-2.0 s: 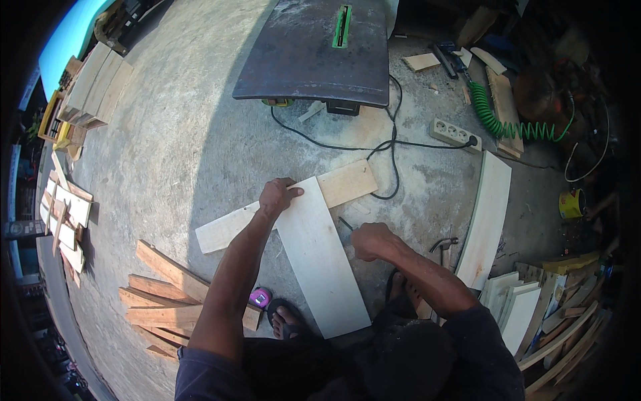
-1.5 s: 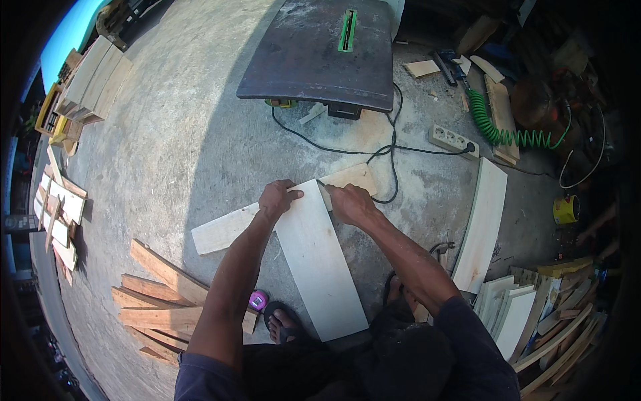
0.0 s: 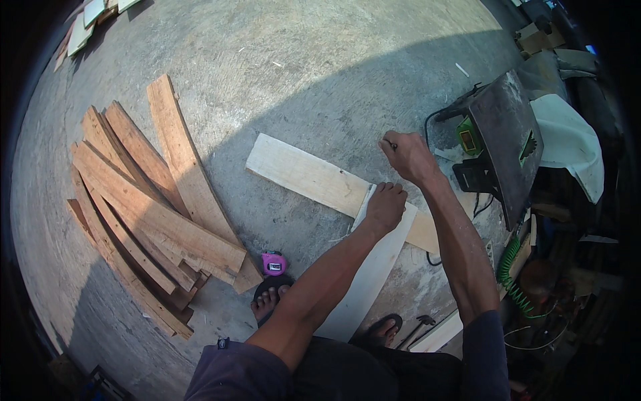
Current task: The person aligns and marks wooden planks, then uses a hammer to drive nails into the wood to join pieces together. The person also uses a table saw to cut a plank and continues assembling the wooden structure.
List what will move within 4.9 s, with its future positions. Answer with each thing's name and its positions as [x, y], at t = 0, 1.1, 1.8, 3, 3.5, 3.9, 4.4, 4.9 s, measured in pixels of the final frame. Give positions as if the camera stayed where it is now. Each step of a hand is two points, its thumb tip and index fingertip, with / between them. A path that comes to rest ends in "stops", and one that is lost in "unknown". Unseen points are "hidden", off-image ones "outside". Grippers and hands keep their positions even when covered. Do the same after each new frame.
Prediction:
wide white plank: [369, 269] [351, 267] [317, 263] [314, 261] [323, 268] [341, 269] [342, 273] [327, 268]
black pencil: [391, 144] [403, 281] [365, 270] [391, 226] [409, 220] [327, 188] [365, 114] [378, 267]
left hand: [401, 212]/[400, 202] [352, 190]/[346, 168] [338, 185]/[335, 177] [336, 187]/[334, 178] [350, 197]/[348, 184] [366, 206]/[366, 193] [376, 205]/[367, 195] [351, 189]/[344, 185]
right hand: [379, 148]/[385, 151] [380, 280]/[384, 269] [341, 268]/[352, 255] [389, 228]/[388, 225] [406, 228]/[403, 216] [321, 190]/[331, 190] [358, 122]/[358, 118] [348, 270]/[361, 261]

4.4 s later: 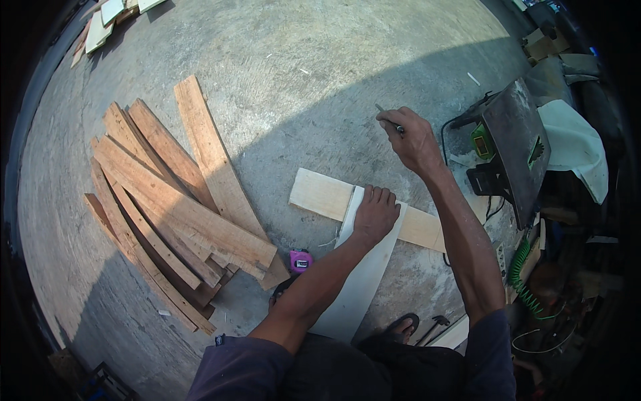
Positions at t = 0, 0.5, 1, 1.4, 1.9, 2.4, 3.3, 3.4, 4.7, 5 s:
wide white plank: [363, 273] [349, 268] [481, 326] [467, 345] stops
long pale wooden plank: [346, 202] [346, 202] [398, 217] [439, 207] [516, 82] [481, 59] [506, 105] [508, 104] [518, 145] [507, 139]
black pencil: [391, 120] [398, 267] [451, 301] [487, 324] [428, 202] [432, 176] [460, 233] [460, 237] [502, 251] [499, 261]
table saw with green insert: [516, 148] [516, 148] [516, 148] [516, 148] [516, 148] [518, 144] [500, 138] stops
left hand: [397, 206]/[388, 198] [374, 191]/[367, 188] [337, 219]/[363, 186] [331, 182]/[382, 143] [411, 72]/[458, 19] [399, 71]/[442, 12] [436, 91]/[464, 56] [442, 92]/[463, 62] [466, 91]/[448, 99] [483, 112]/[465, 127]
right hand: [384, 128]/[384, 124] [369, 269]/[381, 261] [489, 342]/[490, 344] [482, 313]/[476, 311] [449, 167]/[441, 166] [452, 143]/[445, 143] [459, 225]/[446, 228] [460, 232]/[449, 235] [520, 228]/[519, 223] [522, 237]/[520, 230]

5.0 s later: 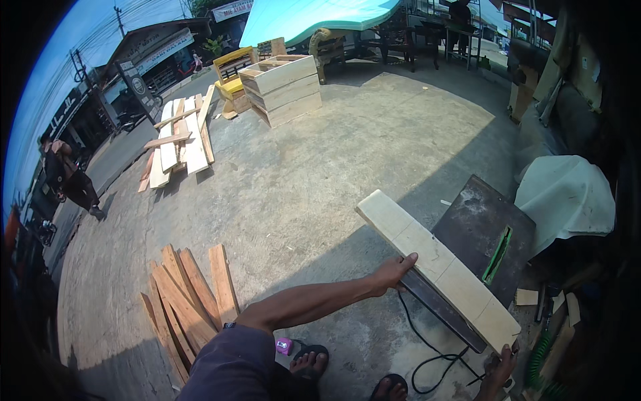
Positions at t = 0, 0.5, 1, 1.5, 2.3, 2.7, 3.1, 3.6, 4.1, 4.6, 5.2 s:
long pale wooden plank: [441, 268] [407, 295] [408, 288] [411, 284] [415, 278] [416, 273] [420, 268] [423, 259] [424, 253] [406, 232] [380, 289]
black pencil: [482, 378] [460, 380] [477, 359] [486, 348] [495, 336] [499, 331] [502, 325] [508, 318] [512, 312] [518, 298] outside
short pale wood piece with cracked corner: hidden hidden hidden hidden hidden hidden hidden hidden hidden [495, 275] [479, 391]
left hand: [415, 253]/[412, 269] [365, 269]/[368, 280] [359, 260]/[361, 258] [362, 255]/[363, 253] [368, 250]/[368, 247] [370, 246]/[370, 244] [375, 241]/[374, 239] [382, 235]/[380, 234] [388, 230]/[386, 230] [394, 222]/[391, 222] [360, 279]/[363, 279]
right hand: [506, 346]/[511, 337] [482, 356]/[487, 344] [485, 337]/[487, 332] [488, 330]/[488, 327] [492, 322]/[492, 318] [494, 318]/[493, 315] [498, 312]/[497, 309] [503, 305]/[501, 302] [507, 299]/[504, 296] [511, 287]/[509, 285] outside

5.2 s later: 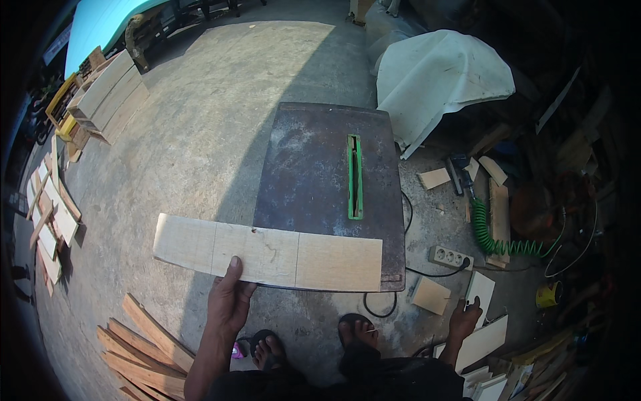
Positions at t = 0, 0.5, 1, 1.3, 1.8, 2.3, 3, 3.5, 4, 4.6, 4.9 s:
long pale wooden plank: [264, 256] [314, 258] [320, 236] [321, 230] [321, 224] [322, 215] [322, 199] [322, 190] [278, 179] [324, 262] [337, 254]
black pencil: [467, 305] [422, 277] [426, 253] [425, 247] [424, 238] [423, 230] [423, 215] [423, 204] [429, 202] [409, 284] [417, 270]
short pale wood piece: hidden hidden hidden hidden hidden hidden hidden hidden [402, 184] [445, 284] [445, 284]
left hand: [236, 260]/[243, 254] [222, 267]/[217, 266] [232, 223]/[228, 224] [232, 216]/[228, 218] [232, 209]/[228, 211] [234, 201]/[230, 205] [238, 186]/[234, 191] [243, 176]/[238, 182] [229, 169]/[227, 175] [265, 258]/[244, 243] [289, 251]/[266, 224]
right hand: [461, 292]/[471, 290] [410, 264]/[418, 252] [414, 241]/[411, 235] [413, 235]/[410, 231] [411, 227]/[409, 222] [411, 218]/[409, 214] [411, 204]/[407, 203] [412, 196]/[406, 197] [425, 196]/[418, 200] [405, 275]/[405, 261] [413, 254]/[412, 241]

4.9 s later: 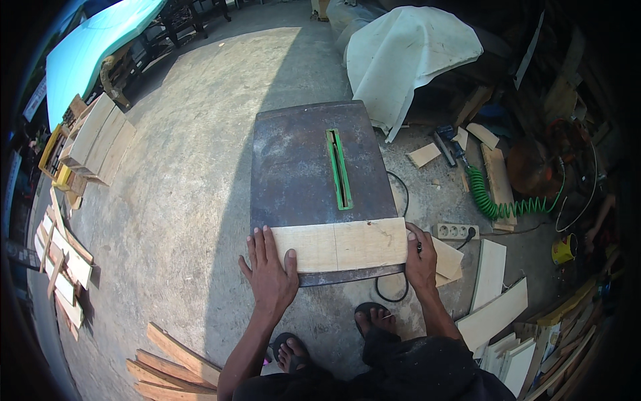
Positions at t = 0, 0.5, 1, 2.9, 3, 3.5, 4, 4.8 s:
long pale wooden plank: [335, 247] [345, 223] [344, 215] [307, 177] [306, 174] [292, 176] [368, 287] [460, 305]
black pencil: [419, 249] [424, 218] [421, 211] [411, 171] [412, 168] [462, 282] [432, 311] [452, 321]
short pale wood piece: hidden hidden hidden [372, 169] [372, 165] [435, 273] stops
left hand: [290, 252]/[264, 231] [313, 243]/[285, 212] [311, 238]/[283, 206] [308, 191]/[282, 166] [307, 188]/[281, 163] [284, 207]/[261, 179] [345, 330]/[342, 288] [278, 278]/[272, 266]
right hand: [412, 233]/[409, 221] [406, 209]/[410, 197] [404, 203]/[407, 192] [397, 164]/[399, 158] [396, 161]/[398, 156] [461, 277]/[465, 273] [411, 310]/[405, 288] [458, 304]/[466, 296]

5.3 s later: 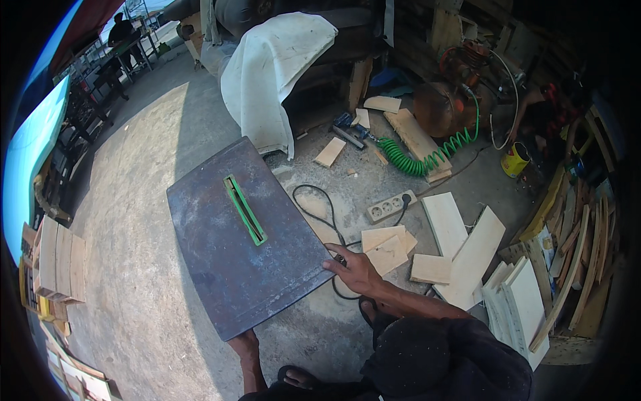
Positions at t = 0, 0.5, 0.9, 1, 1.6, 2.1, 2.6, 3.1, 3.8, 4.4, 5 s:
wide white plank: [473, 257] [473, 257] [473, 257] [473, 257] [473, 257] [473, 257] [473, 257] [473, 257] [473, 257] [466, 260] [460, 234]
black pencil: [340, 262] [294, 205] [386, 154] [392, 146] [391, 154] [390, 161] [367, 274] [350, 323] [417, 316] [415, 345] hidden
table saw with green insert: [243, 234] [221, 199] [216, 192] stops
wide squarish wooden board: [383, 103] [383, 103] [383, 103] [383, 103] [381, 105] [375, 119] [325, 261] [286, 272] stops
left hand: [244, 317]/[228, 308] [219, 277]/[213, 273] [229, 339]/[227, 343] [230, 349]/[229, 353] [229, 341]/[226, 348] [219, 342]/[214, 345] outside outside outside outside outside
right hand: [323, 265]/[329, 246] [284, 202]/[285, 201] [381, 158]/[384, 163] [390, 147]/[393, 151] [392, 111]/[394, 119] [388, 134]/[383, 136] [357, 260]/[349, 261] [342, 326]/[335, 317] [417, 323]/[418, 315] [454, 298]/[465, 290] [459, 262]/[464, 245]

